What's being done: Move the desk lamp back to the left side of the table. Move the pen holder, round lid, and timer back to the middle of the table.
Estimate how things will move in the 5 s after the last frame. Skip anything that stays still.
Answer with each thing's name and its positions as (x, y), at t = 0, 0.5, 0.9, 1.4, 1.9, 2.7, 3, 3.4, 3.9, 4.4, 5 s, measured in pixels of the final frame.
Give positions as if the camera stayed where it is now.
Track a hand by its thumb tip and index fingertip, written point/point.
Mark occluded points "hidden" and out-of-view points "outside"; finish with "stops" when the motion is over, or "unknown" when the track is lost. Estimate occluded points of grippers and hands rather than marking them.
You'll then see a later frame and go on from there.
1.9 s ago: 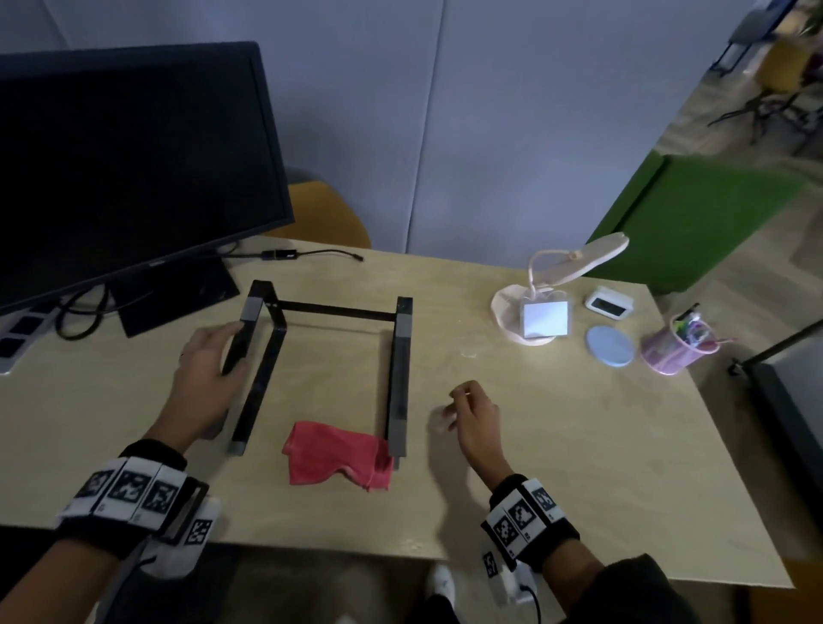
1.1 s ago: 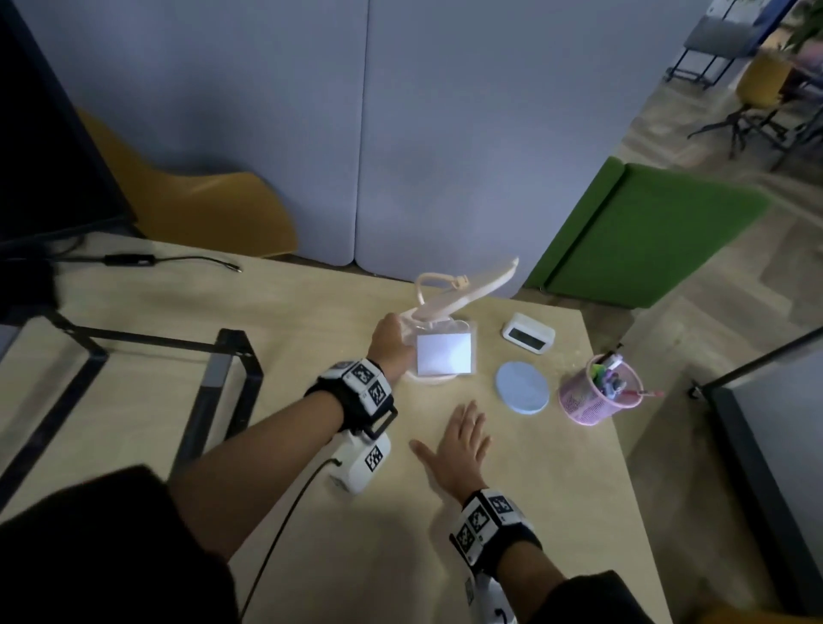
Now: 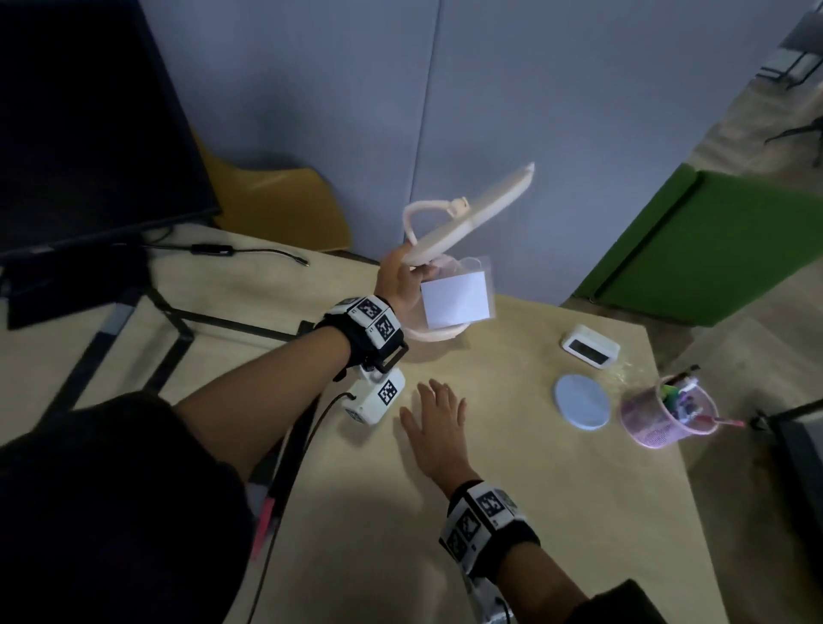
white ring desk lamp with tag: (447, 275) (58, 179) outside outside outside outside stops
pink mesh pen holder: (667, 413) (667, 413) (667, 413) (667, 413) (667, 413) (667, 413) (667, 413) (667, 413) (665, 412) (673, 413) (473, 375)
left hand: (431, 270)/(434, 264) (4, 171)/outside outside outside outside outside (94, 429)/(71, 380) (425, 487)/(412, 411) (408, 524)/(395, 437) (408, 523)/(394, 436) (473, 428)/(448, 332)
right hand: (404, 406)/(421, 379) (164, 440)/(173, 405) (130, 497)/(168, 495) (160, 495)/(176, 495) (149, 495)/(182, 493) (161, 481)/(176, 480) (237, 465)/(246, 427) (499, 508)/(524, 463) (648, 435)/(716, 439) (656, 402)/(712, 403) (451, 394)/(529, 338)

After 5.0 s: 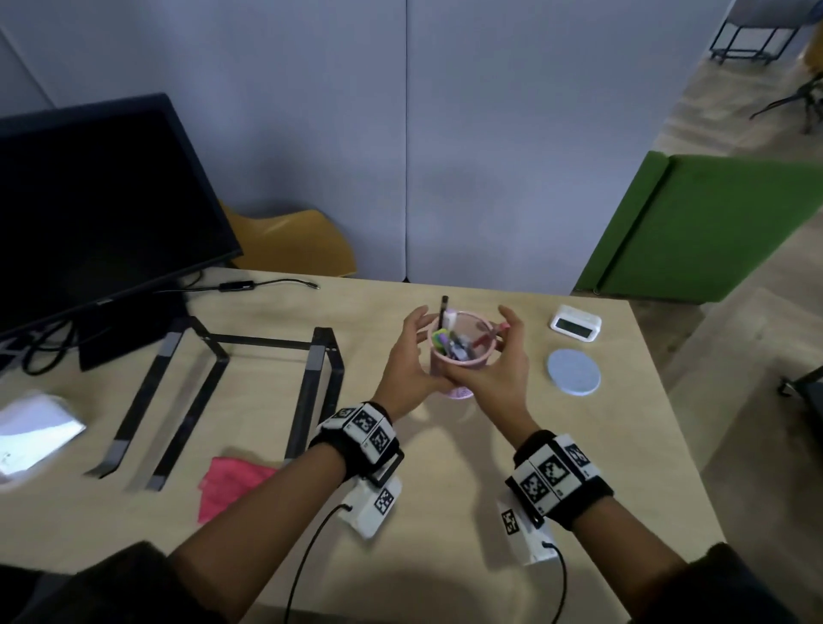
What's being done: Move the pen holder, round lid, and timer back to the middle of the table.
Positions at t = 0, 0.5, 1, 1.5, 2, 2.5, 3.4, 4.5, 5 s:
pink mesh pen holder: (460, 351) (409, 345) (391, 334) stops
round light blue lid: (574, 372) (574, 372) (574, 372) (574, 372) (571, 369) (565, 376) (429, 433) (392, 502) (392, 502)
left hand: (462, 389)/(432, 316) (430, 361)/(398, 313) (411, 337)/(378, 308) (435, 415)/(394, 373) (449, 479)/(412, 418) (450, 482)/(413, 419) (425, 424)/(413, 437) (417, 458)/(398, 417) (423, 428)/(404, 388)
right hand: (437, 361)/(496, 308) (430, 433)/(464, 382) (456, 528)/(488, 481) (498, 476)/(517, 437) (553, 382)/(598, 360) (544, 391)/(588, 364) (418, 473)/(453, 407) (505, 483)/(537, 437) (588, 336)/(613, 305)

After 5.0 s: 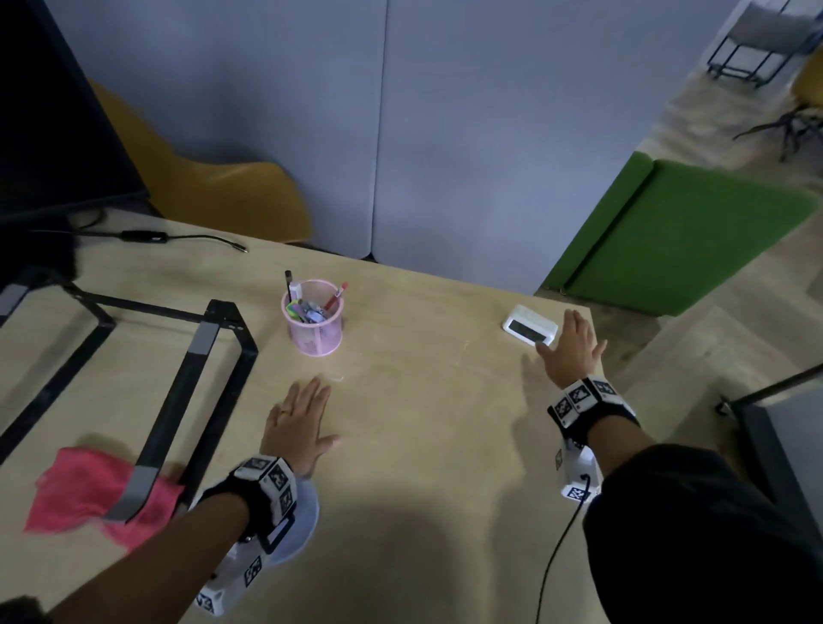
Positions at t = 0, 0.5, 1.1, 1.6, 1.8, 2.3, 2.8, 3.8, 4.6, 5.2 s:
white digital timer: (530, 327) (520, 325) (381, 377) (336, 412) (315, 408) (313, 419) (305, 415) stops
red cloth: (98, 494) (98, 494) (98, 494) (98, 494) (98, 494) (98, 494) (98, 494) (95, 499) (75, 563) (430, 621)
left hand: (339, 431)/(325, 381) (336, 480)/(321, 410) (350, 410)/(317, 347) (330, 418)/(333, 399) (302, 418)/(312, 392) (299, 432)/(312, 405) (291, 496)/(313, 444) (59, 480)/(82, 442) (29, 569)/(33, 531) outside/(382, 591)
right hand: (541, 344)/(572, 313) (529, 341)/(537, 330) (394, 384)/(392, 361) (345, 437)/(356, 398) (350, 505)/(391, 438) (335, 581)/(388, 529) (262, 608)/(339, 513) (127, 504)/(165, 460) (126, 547)/(149, 528) (465, 614)/(506, 581)

